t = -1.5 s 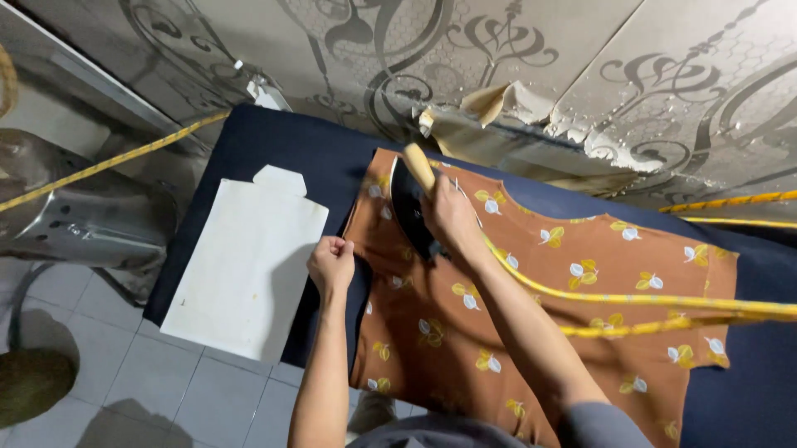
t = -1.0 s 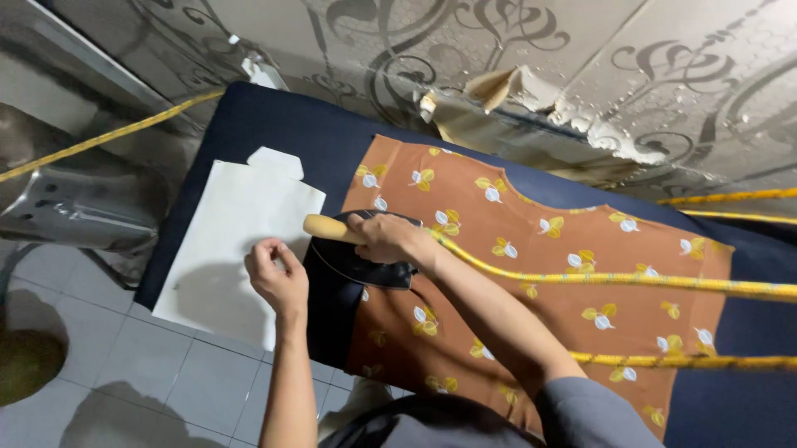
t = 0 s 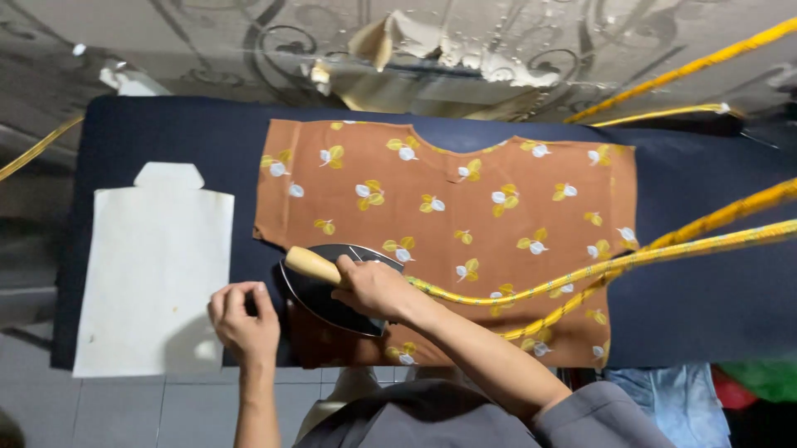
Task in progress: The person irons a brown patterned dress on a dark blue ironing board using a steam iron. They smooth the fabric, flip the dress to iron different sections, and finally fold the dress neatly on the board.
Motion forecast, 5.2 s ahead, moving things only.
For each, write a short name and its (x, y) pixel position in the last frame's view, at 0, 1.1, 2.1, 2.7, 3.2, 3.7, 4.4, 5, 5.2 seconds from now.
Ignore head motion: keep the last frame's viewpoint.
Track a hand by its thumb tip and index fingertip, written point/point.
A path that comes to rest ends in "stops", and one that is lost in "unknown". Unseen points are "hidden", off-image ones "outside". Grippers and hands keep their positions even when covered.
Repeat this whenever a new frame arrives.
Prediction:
black steam iron with wooden handle: (342, 286) (749, 272) (749, 272) (749, 272) (749, 272) (741, 249) (292, 262) (686, 282) (716, 269)
brown leaf-patterned dress: (448, 243) (468, 275) (403, 265) (429, 263) (428, 249) stops
white folding template board: (156, 276) (156, 276) (156, 276) (156, 276) (156, 276) (156, 276) (156, 276) (184, 279) (178, 271)
left hand: (258, 286)/(253, 288) (277, 215)/(278, 207) (261, 133)/(250, 137) (292, 104)/(257, 86) (281, 311)/(248, 302) (259, 314)/(257, 314) (220, 314)/(211, 317) (270, 289)/(222, 265) (285, 263)/(257, 245)
right hand: (337, 295)/(348, 276) (600, 226)/(612, 230) (561, 147)/(585, 152) (585, 129)/(601, 124) unknown

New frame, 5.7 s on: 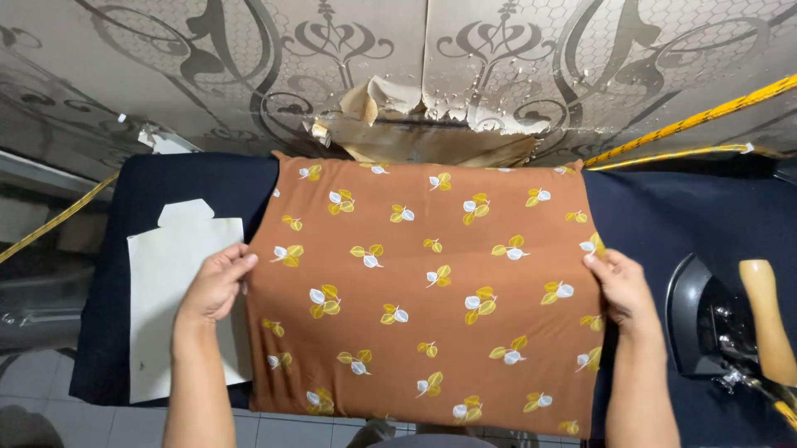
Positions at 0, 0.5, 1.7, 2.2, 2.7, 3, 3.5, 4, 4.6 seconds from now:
black steam iron with wooden handle: (725, 321) (725, 321) hidden (403, 227) (410, 258) (576, 302) (293, 342) (674, 338) (735, 322)
brown leaf-patterned dress: (426, 289) (436, 269) (428, 275) (428, 275) (428, 275) (428, 275) (428, 275) (428, 275) (444, 276)
left hand: (255, 252)/(261, 249) (287, 148)/(281, 143) (281, 314)/(258, 311) (276, 314)/(259, 321) (281, 344)/(269, 348) (276, 343)/(265, 346) (223, 329)/(240, 327) (268, 315)/(253, 309) (289, 247)/(299, 241)
right hand: (589, 253)/(589, 251) (582, 157)/(588, 158) unknown

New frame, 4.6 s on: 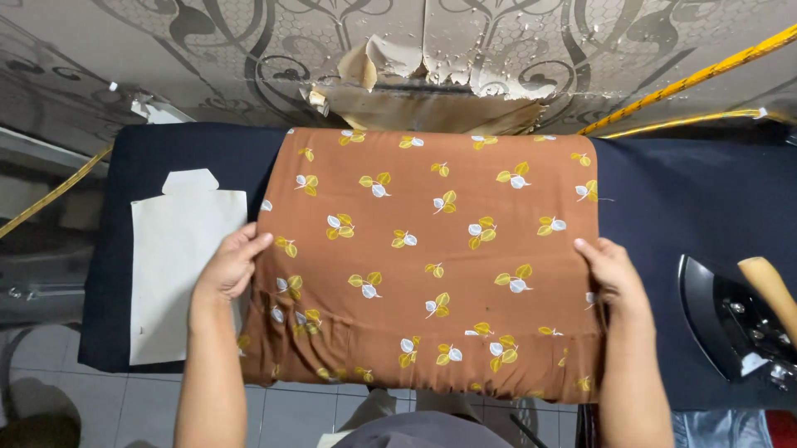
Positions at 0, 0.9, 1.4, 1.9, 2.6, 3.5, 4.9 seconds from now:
black steam iron with wooden handle: (737, 317) (737, 317) (737, 317) (626, 246) (273, 284) (344, 314) (544, 275)
brown leaf-patterned dress: (426, 261) (442, 229) stops
white folding template board: (184, 271) (184, 271) (184, 271) (157, 271) (169, 251) (175, 247) (175, 247)
left hand: (265, 235)/(276, 228) (340, 158)/(303, 127) (263, 271)/(224, 254) (197, 277)/(160, 271) (183, 272)/(182, 273) (243, 251)/(233, 251) (451, 327)/(430, 305)
right hand: (583, 238)/(587, 241) (577, 197)/(618, 169) unknown

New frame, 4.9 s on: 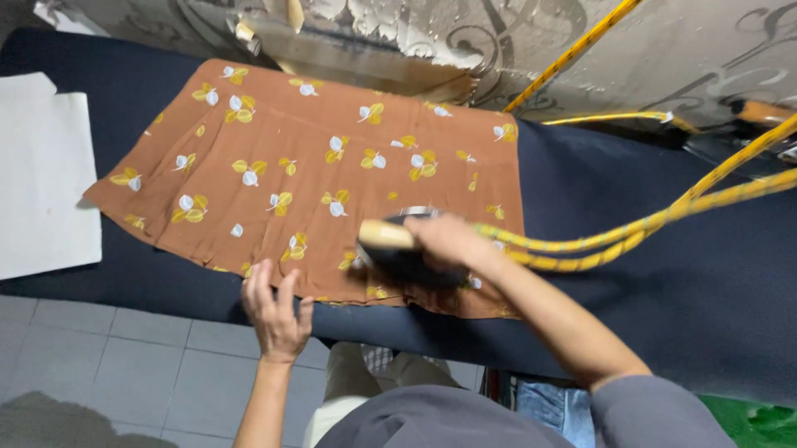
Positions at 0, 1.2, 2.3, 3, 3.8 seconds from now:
black steam iron with wooden handle: (413, 246) (587, 287) (326, 310) (648, 263) (648, 263)
brown leaf-patterned dress: (330, 187) (330, 187) (330, 187) (330, 187) (397, 266)
left hand: (323, 291)/(306, 268) (278, 282)/(250, 273) (318, 392)/(300, 368) (183, 190)/(135, 171) (202, 368)/(177, 347)
right hand: (418, 236)/(415, 235) (610, 297)/(610, 269) (352, 312)/(339, 279) (529, 255)/(571, 247) (613, 365)/(625, 361)

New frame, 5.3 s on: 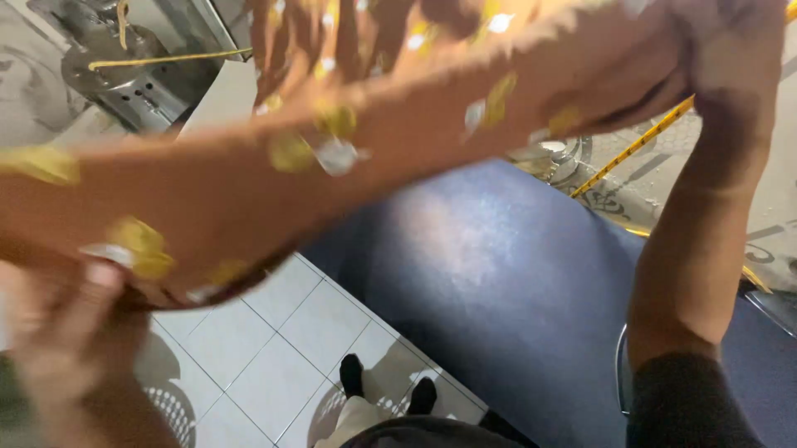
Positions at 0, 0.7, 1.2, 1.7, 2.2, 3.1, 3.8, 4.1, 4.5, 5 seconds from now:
black steam iron with wooden handle: (621, 367) (621, 367) (621, 367) (712, 380) (641, 304) hidden hidden hidden hidden hidden
brown leaf-patterned dress: (324, 137) (401, 221) (428, 241) (441, 253) (449, 234) (389, 171) (351, 157) (320, 149) (337, 160) (346, 150)
white folding template board: (224, 100) (224, 100) (224, 100) (224, 100) (224, 100) (224, 100) (224, 100) (224, 100) (224, 100) (198, 100)
left hand: (106, 288)/(70, 230) (458, 420)/(477, 420) (514, 444)/(519, 396) (536, 434)/(552, 410) (262, 189)/(243, 208) (246, 148)/(251, 151) (218, 146)/(230, 146) (180, 168)/(182, 169) (173, 186)/(173, 198) (179, 122)/(159, 125)
right hand: (669, 33)/(662, 38) (658, 219)/(665, 208) (694, 320)/(705, 319) (712, 365)/(736, 365) (612, 271)/(630, 269) (296, 67)/(295, 62) (292, 53)/(292, 50) (283, 49)/(281, 46) (292, 64)/(282, 52) (262, 153)/(286, 126)

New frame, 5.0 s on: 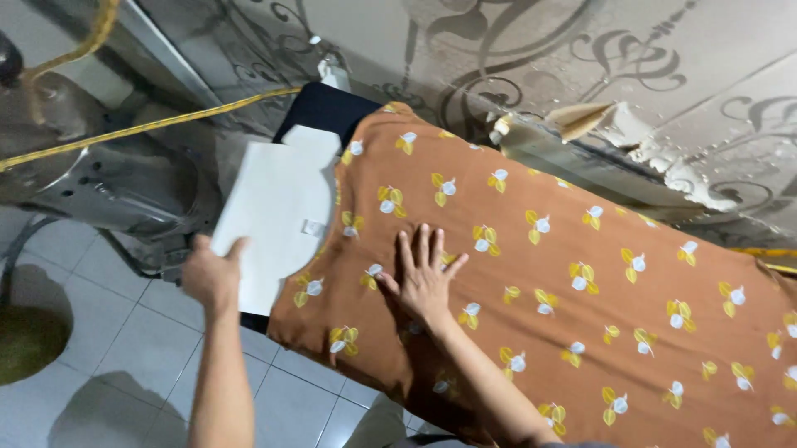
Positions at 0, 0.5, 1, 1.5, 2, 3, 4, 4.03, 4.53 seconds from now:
brown leaf-patterned dress: (536, 286) (631, 376) (631, 376) (534, 285) (526, 288) (523, 281) (534, 302) stops
white folding template board: (274, 218) (368, 218) (588, 331) (563, 381) (510, 369) (427, 284) (359, 230) stops
left hand: (239, 243)/(208, 253) (311, 285)/(305, 287) (340, 269)/(313, 237) (345, 121)/(333, 121) (377, 130)/(354, 114) (256, 268)/(247, 275) (308, 267)/(270, 249) (308, 267)/(270, 248) (303, 263)/(262, 240)
right hand: (379, 274)/(405, 231) (492, 360)/(478, 300) (647, 382)/(653, 370) (657, 415)/(666, 398) (609, 385)/(608, 376) (507, 285)/(512, 272) (434, 227)/(446, 227) (434, 226)/(447, 227) (424, 228)/(452, 211)

